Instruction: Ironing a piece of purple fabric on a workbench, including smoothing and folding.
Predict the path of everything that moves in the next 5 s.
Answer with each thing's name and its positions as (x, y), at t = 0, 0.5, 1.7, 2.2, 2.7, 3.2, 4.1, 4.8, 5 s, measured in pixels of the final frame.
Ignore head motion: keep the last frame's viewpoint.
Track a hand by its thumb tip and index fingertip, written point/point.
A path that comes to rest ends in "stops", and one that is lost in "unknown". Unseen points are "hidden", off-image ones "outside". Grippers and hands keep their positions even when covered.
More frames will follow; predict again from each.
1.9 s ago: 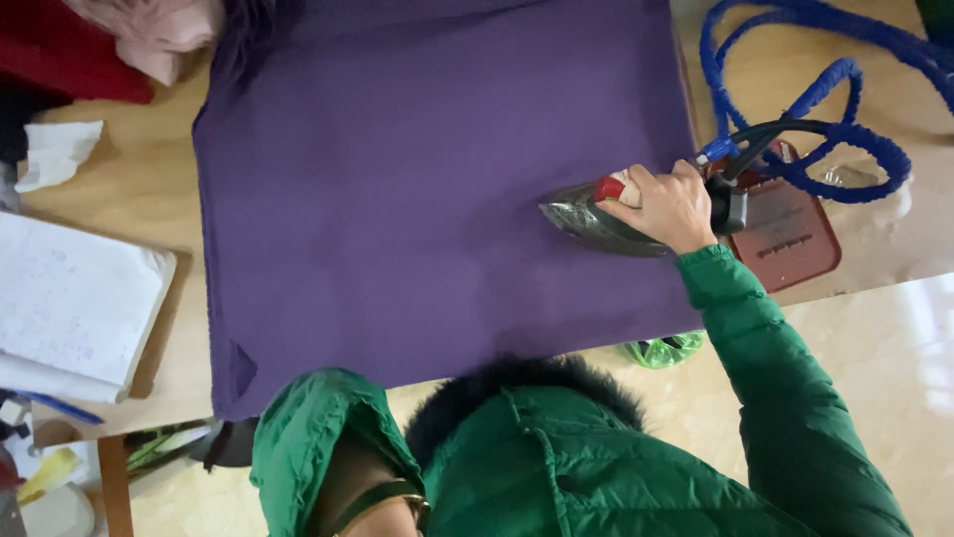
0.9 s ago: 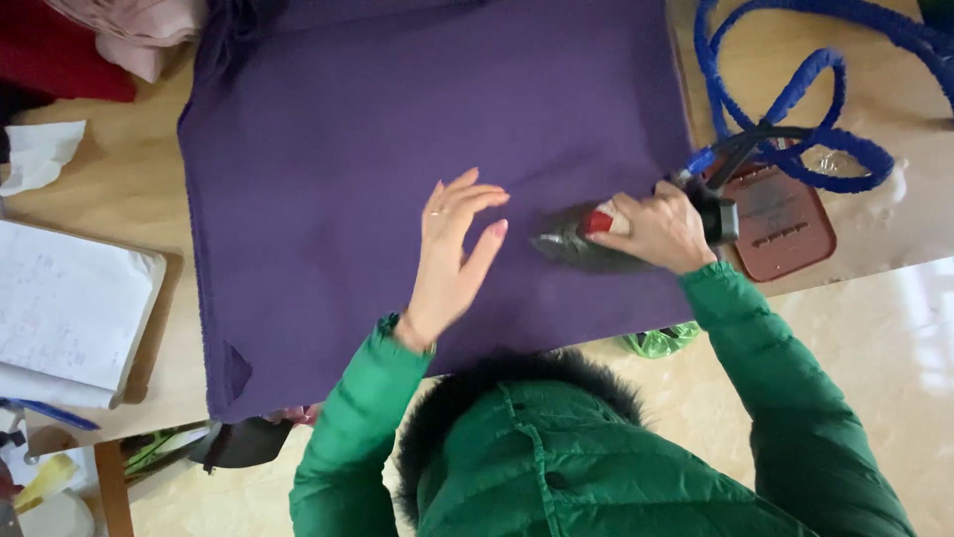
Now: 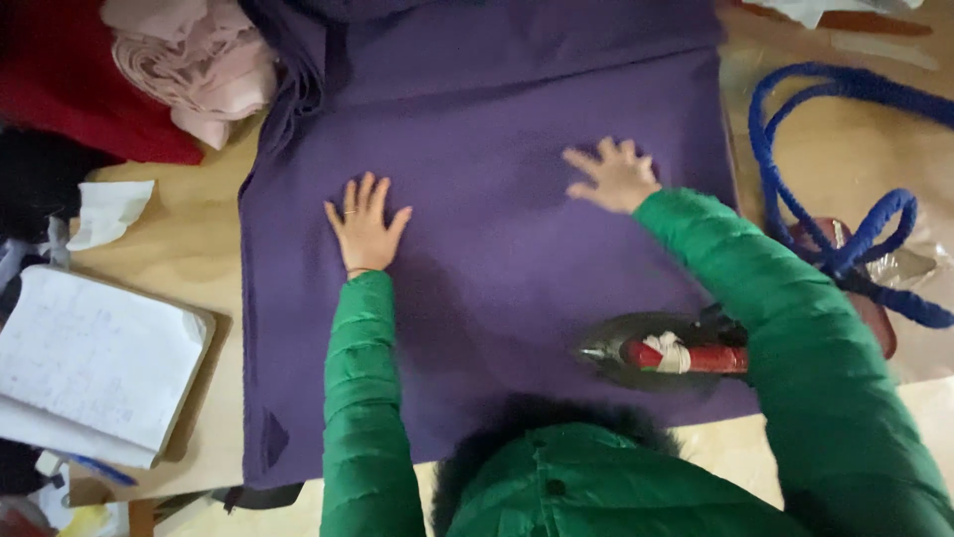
steam iron with red handle and blue hose: (668, 352) (668, 352) (657, 264) (666, 193) (660, 332) (659, 248) (664, 149) (637, 312) (619, 287)
left hand: (409, 210)/(388, 181) (304, 237)/(272, 215) (530, 371)/(515, 330) stops
right hand: (569, 194)/(569, 156) (622, 152)/(642, 115) (618, 248)/(668, 245) (633, 162)/(681, 173) (626, 321)/(672, 314) (623, 230)/(670, 221) (628, 112)/(678, 120) (600, 317)/(643, 297) (580, 288)/(622, 270)

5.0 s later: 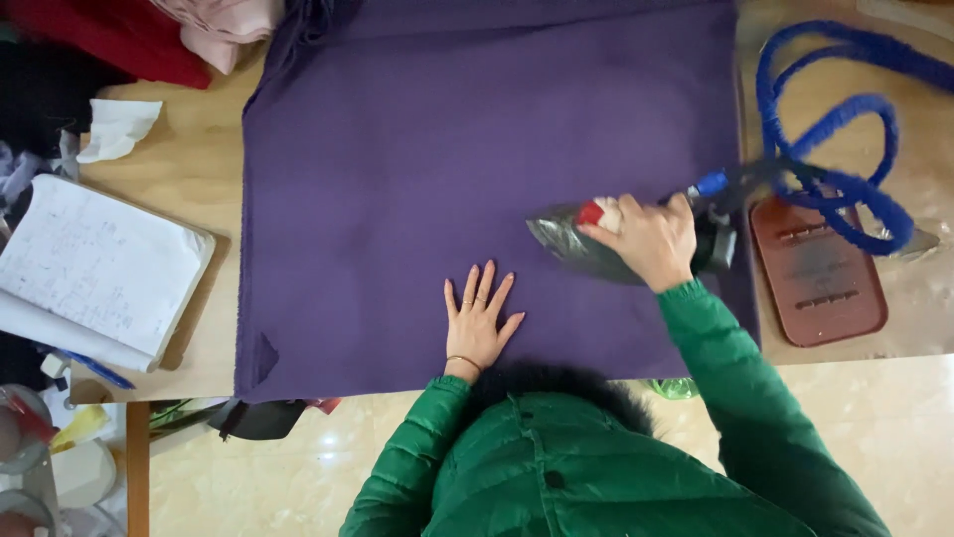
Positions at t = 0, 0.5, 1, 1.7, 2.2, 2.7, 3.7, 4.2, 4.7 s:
steam iron with red handle and blue hose: (622, 240) (590, 139) (590, 139) (589, 142) (586, 142) (595, 120) (548, 266) (517, 150) (517, 148)
left hand: (523, 314)/(514, 274) (521, 314)/(504, 274) (518, 314)/(500, 274) (517, 313)/(500, 273) (517, 312)/(500, 272) (518, 313)/(501, 274) (488, 343)/(491, 332) (484, 340)/(486, 333) (385, 319)/(350, 294)
right hand: (581, 231)/(625, 215) (542, 104)/(592, 100) (540, 102)/(594, 101) (537, 104)/(592, 102) (537, 105)/(587, 100) (546, 79)/(593, 79) (502, 259)/(546, 247) (463, 118)/(516, 120) (463, 113)/(516, 115)

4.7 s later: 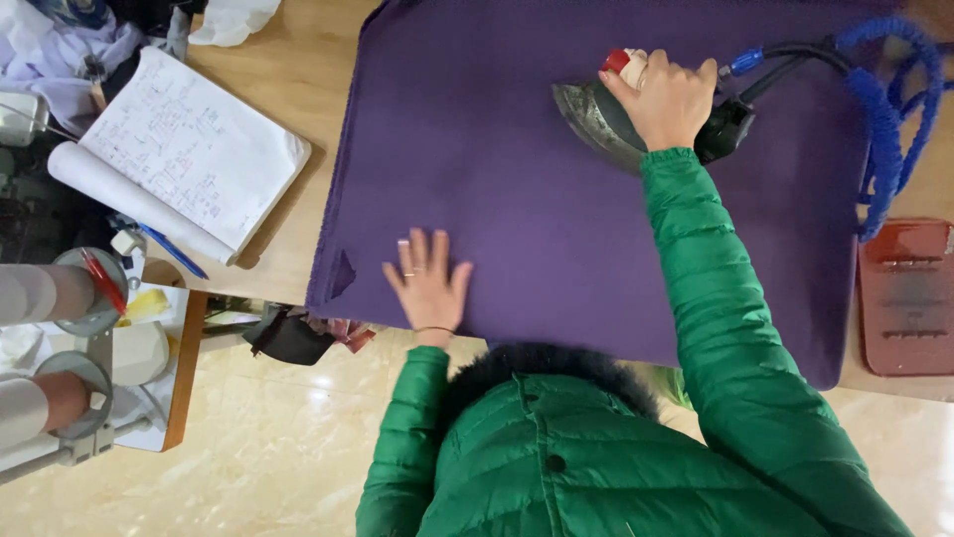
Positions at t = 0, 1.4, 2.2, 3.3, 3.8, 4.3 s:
steam iron with red handle and blue hose: (645, 116) (651, 99) (591, 250) (551, 103) stops
left hand: (469, 264)/(440, 233) (385, 253)/(353, 236) stops
right hand: (599, 69)/(654, 81) (605, 50)/(659, 57) (544, 248)/(590, 233) (495, 69)/(549, 66) stops

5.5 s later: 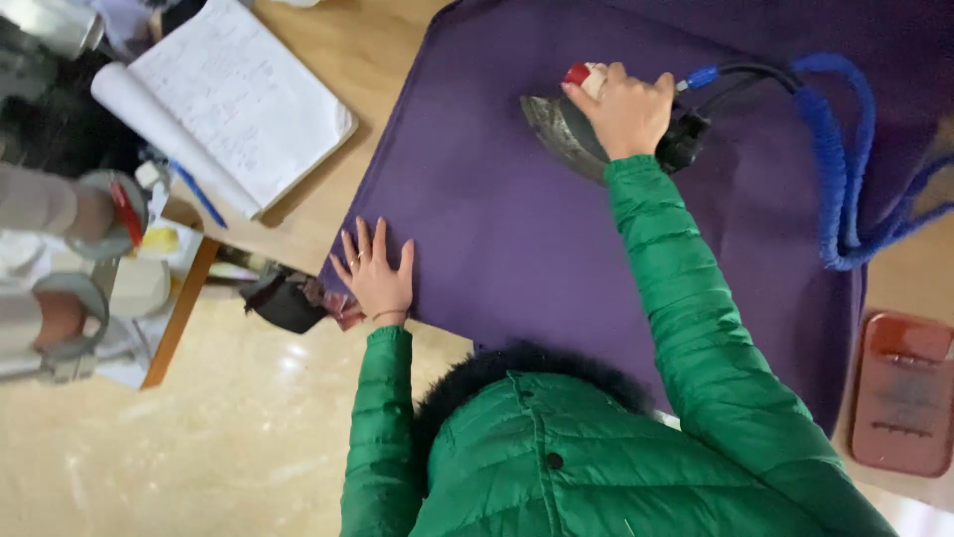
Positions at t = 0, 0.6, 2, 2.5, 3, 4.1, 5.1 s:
steam iron with red handle and blue hose: (608, 130) (586, 225) (429, 244) (459, 135) (460, 128) (478, 260) (525, 120)
left hand: (410, 243)/(382, 221) (412, 241)/(369, 220) (400, 256)/(355, 223) (417, 263)/(398, 225) stops
right hand: (562, 84)/(614, 86) (534, 213)/(580, 199) (382, 235)/(429, 225) (410, 97)/(457, 100) (413, 88)/(463, 95) (431, 248)/(480, 243) (484, 74)/(533, 86)

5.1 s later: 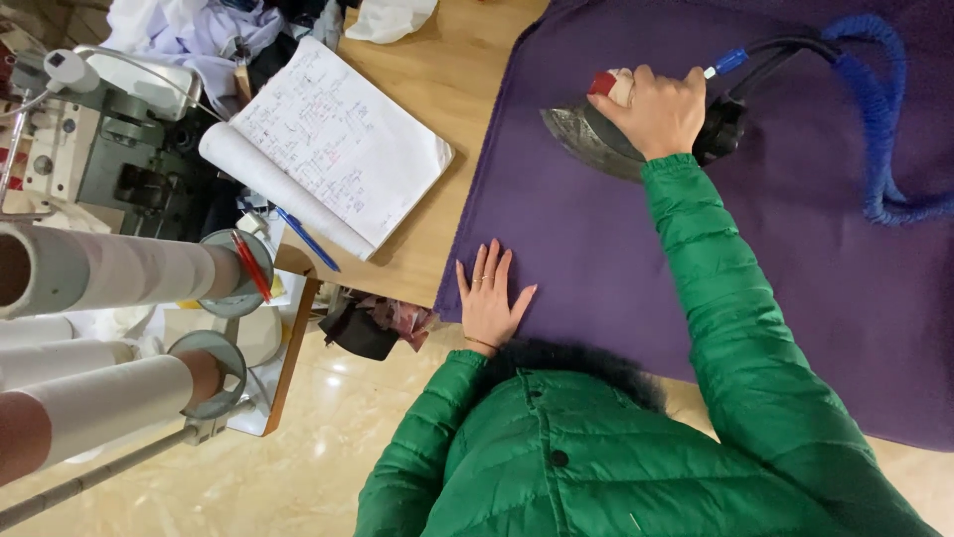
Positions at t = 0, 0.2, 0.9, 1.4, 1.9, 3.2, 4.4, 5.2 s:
steam iron with red handle and blue hose: (635, 131) (634, 130) (634, 128) (633, 156) (649, 315) (675, 144) (675, 144) (682, 177)
left hand: (534, 284)/(509, 251) (534, 285)/(509, 251) (532, 284)/(511, 251) (532, 283)/(510, 251) (532, 285)/(510, 251) (531, 283)/(508, 250) (531, 284)/(509, 251) (557, 270)/(526, 235)
right hand: (588, 90)/(643, 96) (587, 90)/(643, 96) (588, 90)/(642, 93) (584, 122)/(624, 110) (601, 311)/(646, 306) (629, 105)/(687, 111) (627, 105)/(687, 112) (633, 144)/(676, 132)

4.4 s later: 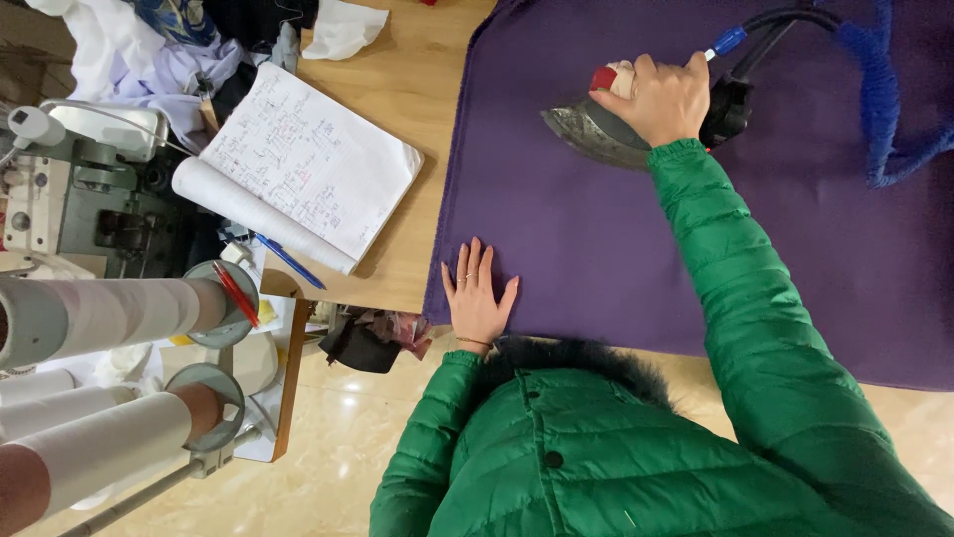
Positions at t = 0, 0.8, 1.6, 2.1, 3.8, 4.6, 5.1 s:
steam iron with red handle and blue hose: (639, 121) (650, 152) (747, 219) (731, 118) (821, 225) (824, 121) (821, 120)
left hand: (515, 277)/(490, 248) (541, 261)/(506, 230) (566, 234)/(525, 207) stops
right hand: (587, 89)/(646, 87) (596, 125)/(638, 109) (680, 221)/(729, 202) (681, 86)/(736, 82) (768, 206)/(828, 193) (779, 79)/(839, 83) (775, 81)/(837, 81)

